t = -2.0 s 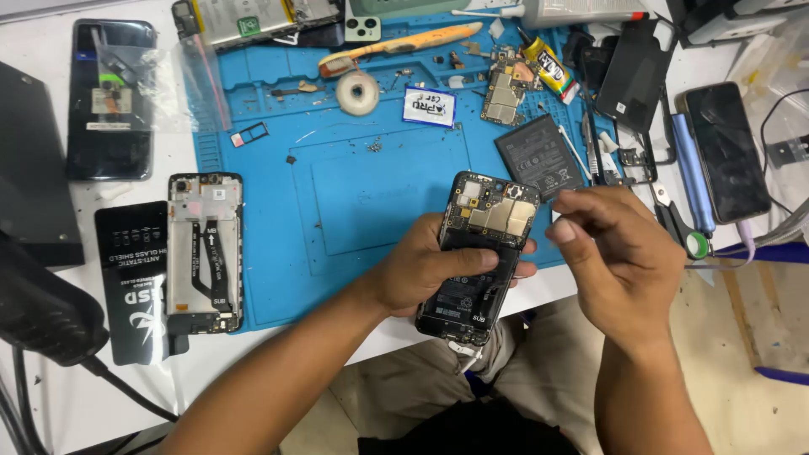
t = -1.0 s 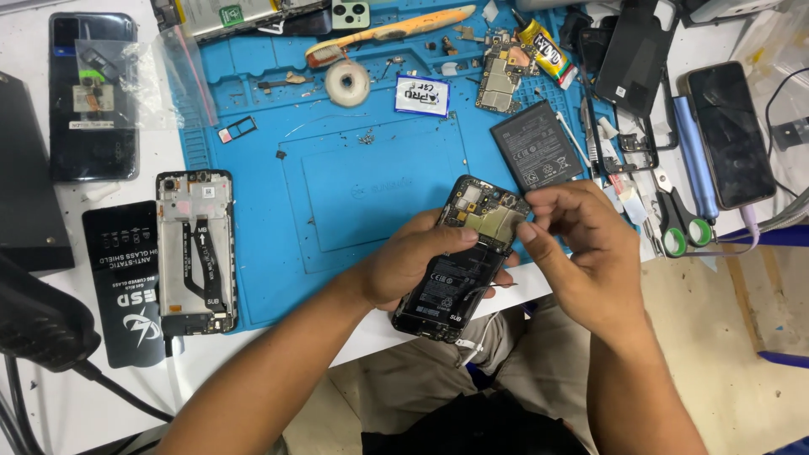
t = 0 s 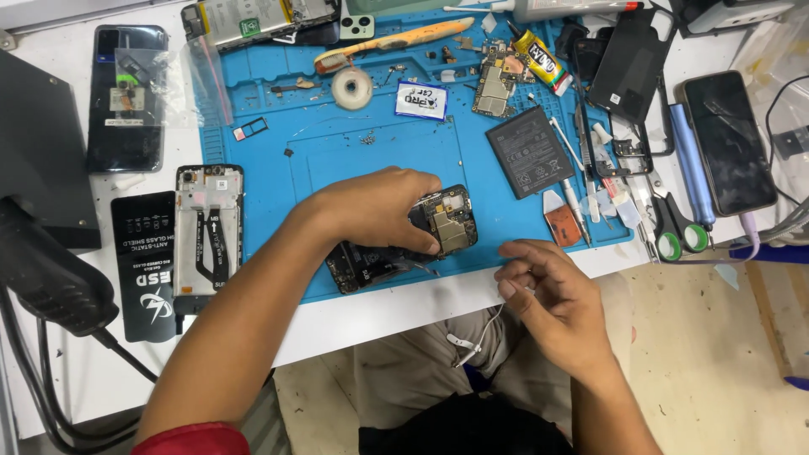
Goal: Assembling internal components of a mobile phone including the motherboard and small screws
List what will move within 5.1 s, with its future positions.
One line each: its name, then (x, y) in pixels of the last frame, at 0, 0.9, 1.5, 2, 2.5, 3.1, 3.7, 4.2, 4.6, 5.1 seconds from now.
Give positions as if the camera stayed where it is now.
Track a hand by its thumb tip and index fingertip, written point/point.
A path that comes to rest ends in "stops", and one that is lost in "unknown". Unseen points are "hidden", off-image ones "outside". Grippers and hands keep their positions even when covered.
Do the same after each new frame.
opened phone with exposed motherboard and battery: (402, 250) (412, 230) (418, 230) (415, 223) (394, 231) (364, 233) (381, 256) stops
small clear zip bag: (172, 85) (172, 85) (172, 85) (172, 85) (172, 85) (172, 85) (169, 73) (157, 59) (397, 98) (434, 161)
left hand: (435, 251)/(423, 221) (402, 277)/(423, 206) (403, 270)/(419, 217) (406, 271)/(426, 200) (414, 286)/(425, 202) (422, 253)/(419, 187) (232, 88)/(185, 73) (175, 82)/(175, 92) (401, 108)/(394, 119) (454, 198)/(443, 204)
right hand: (507, 284)/(504, 250) (507, 248)/(510, 234) (512, 252)/(513, 246) (512, 255)/(509, 254) (493, 261)/(494, 261) (487, 268)/(490, 264) (492, 272)/(490, 269) (498, 271)/(494, 266) (532, 255)/(540, 237) (448, 224)/(448, 168)

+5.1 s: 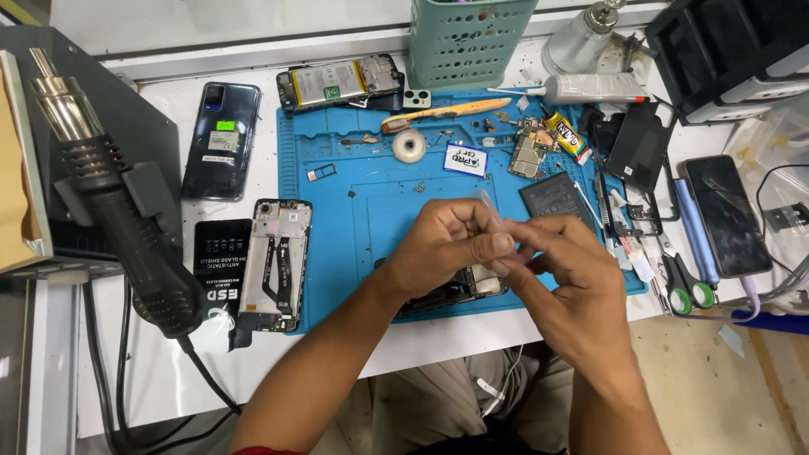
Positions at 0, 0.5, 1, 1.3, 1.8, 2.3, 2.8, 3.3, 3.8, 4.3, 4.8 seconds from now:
small clear zip bag: (487, 212) (477, 209) (469, 210) (462, 205) (467, 203) (473, 212) (500, 201) (529, 207) (548, 224) (548, 234) (538, 238)
bunch of small camera modules and parts: hidden hidden hidden hidden hidden hidden (440, 187) (469, 200) (486, 213) (502, 217) (495, 208)
left hand: (506, 242)/(494, 247) (509, 231)/(499, 243) (483, 226)/(474, 237) (477, 225)/(469, 239) (497, 234)/(481, 247) (504, 258)/(488, 266) (499, 229)/(480, 229) (470, 205)/(489, 197) (480, 231)/(500, 193) (487, 220)/(503, 205) (497, 221)/(502, 196)
right hand: (498, 263)/(501, 219) (515, 230)/(513, 221) (522, 211)/(519, 210) (517, 214)/(514, 212) (521, 220)/(510, 244) (511, 235)/(502, 218) (515, 232)/(514, 212) (546, 238)/(548, 221) (556, 252)/(550, 249) (552, 260)/(539, 238) (535, 251)/(527, 238)

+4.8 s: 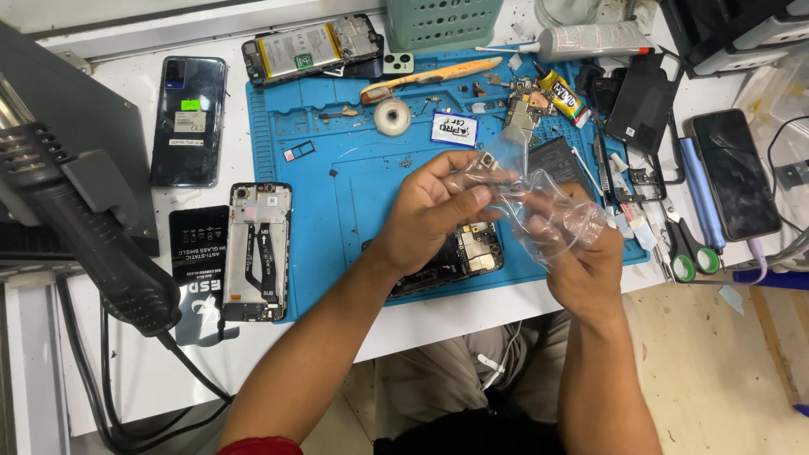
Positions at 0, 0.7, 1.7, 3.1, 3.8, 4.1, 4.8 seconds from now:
small clear zip bag: (533, 207) (527, 192) (524, 206) (530, 217) (524, 225) (537, 231) (538, 232)
bunch of small camera modules and parts: (488, 177) (482, 179) (476, 195) (491, 203) (497, 219) (511, 227) (509, 235)
left hand: (488, 192)/(493, 163) (473, 170)/(488, 163) (472, 169)/(485, 172) (477, 180)/(478, 193) (474, 191)/(476, 203) (481, 210)/(485, 208) (488, 224)/(487, 219)
right hand: (531, 222)/(521, 208) (529, 218)/(533, 169) (522, 225)/(505, 196) (533, 230)/(523, 198) (548, 240)/(542, 206) (563, 238)/(550, 208) (550, 237)/(550, 211)

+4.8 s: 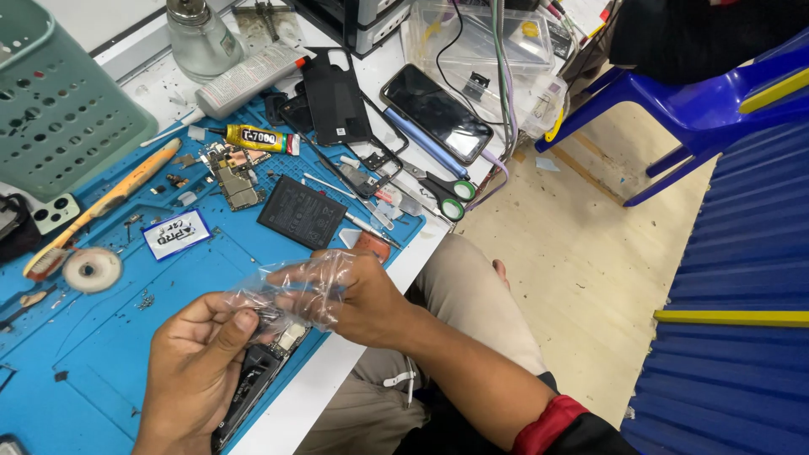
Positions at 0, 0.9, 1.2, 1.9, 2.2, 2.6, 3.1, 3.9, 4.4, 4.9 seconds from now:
small clear zip bag: (291, 293) (270, 315) (273, 323) (274, 326) (261, 313) (259, 314) (252, 312) (247, 324) (219, 344) (217, 341)
bunch of small camera modules and parts: (264, 317) (254, 312) (264, 311) (265, 314) (246, 309) (245, 307) (236, 299) (239, 302) (238, 328) (250, 329)
left hand: (249, 315)/(250, 307) (261, 324)/(250, 295) (250, 319)/(252, 292) (245, 317)/(249, 298) (215, 312)/(228, 293) (212, 308)/(211, 295) (227, 327)/(212, 281) (182, 328)/(207, 276) (165, 315)/(196, 268) (137, 310)/(181, 267)
right hand: (284, 304)/(272, 279) (275, 304)/(284, 303) (277, 296)/(272, 291) (285, 315)/(276, 293) (294, 297)/(276, 262) (294, 317)/(275, 261) (292, 309)/(277, 260) (281, 329)/(265, 260) (262, 357)/(244, 284) (269, 344)/(244, 301)

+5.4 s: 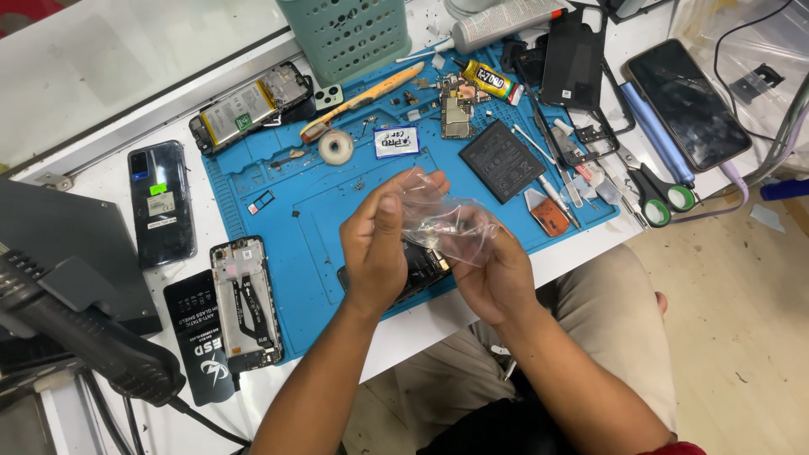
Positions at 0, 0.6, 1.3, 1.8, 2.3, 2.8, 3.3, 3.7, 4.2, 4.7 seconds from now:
small clear zip bag: (442, 221) (430, 221) (431, 222) (376, 188) (146, 178) (163, 194) stops
bunch of small camera modules and parts: (455, 227) (473, 238) (479, 247) (526, 241) (526, 236) (533, 226) (517, 222) hidden hidden hidden
left hand: (389, 195)/(420, 170) (375, 217)/(407, 180) (368, 216)/(402, 177) (311, 167)/(330, 146) (155, 199)/(99, 201) (347, 186)/(287, 147) (419, 208)/(420, 176) (400, 205)/(400, 177) (420, 210)/(419, 187) (423, 211)/(419, 187)
right hand: (478, 223)/(457, 215) (481, 220)/(468, 211) (486, 225)/(465, 215) (548, 227)/(515, 213) (545, 221)/(518, 209) (564, 207)/(516, 198) (506, 234)/(487, 216) (483, 212)/(472, 206) (478, 214)/(482, 214) (486, 217)/(484, 214)

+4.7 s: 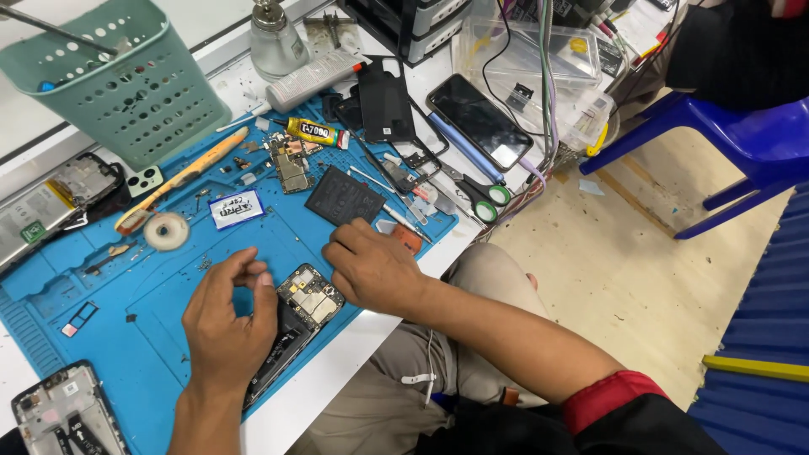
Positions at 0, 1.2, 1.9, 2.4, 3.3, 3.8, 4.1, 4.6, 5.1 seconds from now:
left hand: (264, 275)/(253, 252) (255, 275)/(251, 255) (247, 280)/(245, 259) (245, 280)/(247, 262) (245, 281)/(246, 263) (250, 279)/(252, 263) (234, 275)/(236, 265) (227, 280)/(228, 277) (267, 290)/(261, 283)
right hand: (335, 260)/(334, 258) (332, 264)/(328, 251) (382, 224)/(367, 220) (336, 265)/(338, 257) (344, 278)/(322, 262) (336, 266)/(333, 258) (339, 270)/(329, 257) (340, 261)/(344, 267) (341, 264)/(338, 266)

